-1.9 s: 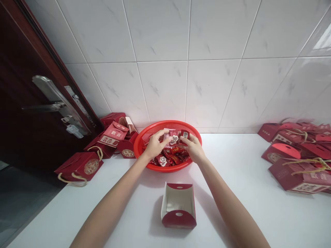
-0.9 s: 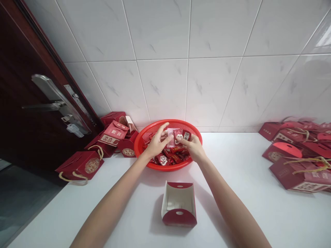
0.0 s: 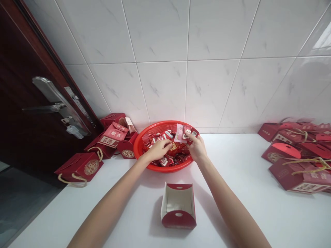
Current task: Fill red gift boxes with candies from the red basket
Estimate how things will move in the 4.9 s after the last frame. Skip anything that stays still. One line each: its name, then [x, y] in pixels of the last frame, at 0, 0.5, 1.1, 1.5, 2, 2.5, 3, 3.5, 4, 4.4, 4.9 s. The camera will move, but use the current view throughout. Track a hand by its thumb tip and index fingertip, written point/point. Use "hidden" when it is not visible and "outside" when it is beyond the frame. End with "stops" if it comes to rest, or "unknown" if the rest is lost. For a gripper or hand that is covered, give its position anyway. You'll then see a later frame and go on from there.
red gift box with oval handle holes: [178, 206] [178, 206] [178, 206] [178, 206] [178, 206] [178, 206] [178, 206] [178, 206] [186, 220] [186, 219] [183, 213]
bunch of red and pink candy packets: [184, 134] [183, 134] [183, 139] [180, 138] [179, 139] [183, 141] [183, 149] [175, 168] [177, 191] [176, 198] [180, 189]
red and gold candy packet: [174, 147] [168, 131] [172, 139] [170, 148] [170, 149] [168, 160] [171, 198] [171, 225] [171, 245] [171, 247] outside
left hand: [173, 144]/[171, 149] [166, 130]/[166, 131] [169, 132]/[166, 131] [170, 137]/[168, 136] [170, 139]/[170, 138] [175, 148]/[176, 147] [184, 189]/[186, 184] [175, 236]/[167, 237] outside outside outside
right hand: [185, 132]/[186, 131] [184, 132]/[185, 131] [180, 132]/[180, 134] [175, 134]/[176, 136] [174, 135]/[176, 134] [179, 138]/[178, 135] [183, 149]/[179, 145] [178, 171]/[173, 162] [179, 200]/[177, 197] [182, 208]/[182, 206] [185, 191]/[187, 197]

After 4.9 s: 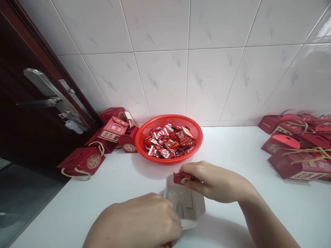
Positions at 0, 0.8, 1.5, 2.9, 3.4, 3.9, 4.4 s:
red gift box with oval handle holes: [185, 201] [181, 207] [180, 205] [180, 202] [182, 206] [185, 204] [189, 203]
bunch of red and pink candy packets: [183, 179] [178, 190] [180, 195] [179, 202] [181, 205] [184, 203] hidden
red and gold candy packet: [168, 245] [163, 247] [161, 239] [161, 233] [161, 233] [164, 230] [184, 176]
left hand: outside outside outside outside outside outside/[168, 246] [188, 168]/[182, 172]
right hand: [188, 181]/[190, 186] [179, 195]/[177, 192] [182, 197]/[189, 203] [183, 197]/[184, 206] [184, 200]/[186, 210] [183, 195]/[193, 204] [187, 191]/[188, 191]

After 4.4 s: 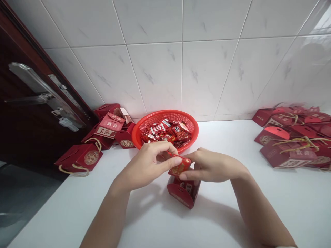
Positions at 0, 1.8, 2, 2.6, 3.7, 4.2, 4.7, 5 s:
red gift box with oval handle holes: [184, 190] [188, 184] [187, 184] [186, 178] [186, 174] stops
red and gold candy packet: [179, 166] [187, 182] [186, 181] [184, 172] [185, 170] hidden hidden hidden
left hand: [182, 158]/[177, 163] [184, 195]/[172, 193] [183, 194]/[170, 191] [182, 191]/[169, 188] [181, 184]/[166, 186] [185, 184]/[190, 176] [184, 174]/[180, 177] [179, 170]/[177, 167]
right hand: [182, 180]/[182, 180] [194, 175]/[195, 183] [190, 181]/[194, 188] [192, 178]/[199, 184] [201, 172]/[185, 168] [192, 163]/[184, 155] [193, 166]/[190, 162] [191, 167]/[192, 167]

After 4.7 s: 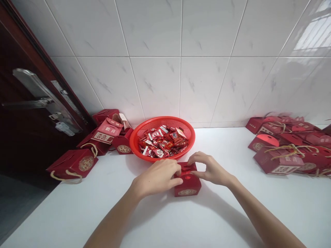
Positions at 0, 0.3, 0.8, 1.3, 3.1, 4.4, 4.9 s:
red gift box with oval handle holes: [187, 180] [186, 180] [186, 180] [193, 186] [198, 187] outside outside
left hand: [181, 180]/[178, 184] [176, 176]/[174, 173] [177, 178]/[175, 179] [185, 186]/[182, 185] [196, 201]/[196, 176] [192, 197]/[196, 176] [181, 186]/[185, 167]
right hand: [190, 172]/[187, 168] [188, 173]/[189, 173] [185, 193]/[185, 175] [195, 178]/[196, 183] [197, 193]/[197, 181] [327, 193]/outside unknown

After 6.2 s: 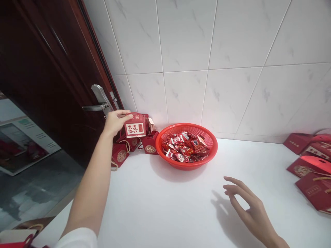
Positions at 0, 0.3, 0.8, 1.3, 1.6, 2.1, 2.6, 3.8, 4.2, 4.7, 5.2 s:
red gift box with gold characters and dark red cords: [136, 126] [159, 135] [208, 199] [202, 202] [200, 201] [198, 201] [192, 206] [195, 199] stops
left hand: [133, 116]/[131, 114] [141, 123]/[136, 123] [197, 206]/[197, 214] [200, 209]/[183, 214] [195, 213]/[202, 209] [198, 202]/[199, 192] [186, 186]/[194, 185] [188, 195]/[179, 167] [178, 161]/[181, 160] [187, 157]/[182, 151] [185, 144]/[182, 140]
right hand: [230, 193]/[224, 192] [227, 193]/[222, 186] [215, 200]/[212, 184] [214, 188]/[209, 191] [211, 180]/[210, 193] [209, 178]/[202, 173] [199, 200]/[192, 201] [210, 222]/[205, 190] [225, 198]/[214, 191] [197, 143]/[194, 144] [195, 139]/[195, 138]

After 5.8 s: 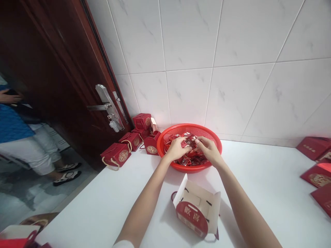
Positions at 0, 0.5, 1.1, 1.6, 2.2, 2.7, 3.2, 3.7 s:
bunch of dark red wrapped candies: [192, 141] [192, 139] [200, 141] [199, 142] [198, 142] [199, 142] [203, 138] [203, 137]
left hand: [191, 148]/[193, 140] [189, 142]/[188, 136] [188, 161]/[187, 160] [189, 167]/[187, 163] [193, 166]/[187, 165] [196, 165]/[187, 165] [196, 166]/[187, 165] [193, 160]/[188, 162]
right hand: [195, 139]/[192, 141] [194, 140]/[192, 145] [198, 138]/[198, 142] [195, 140]/[196, 143] [196, 141]/[197, 143] [196, 141]/[198, 143] [200, 138]/[201, 138] [202, 139]/[201, 138]

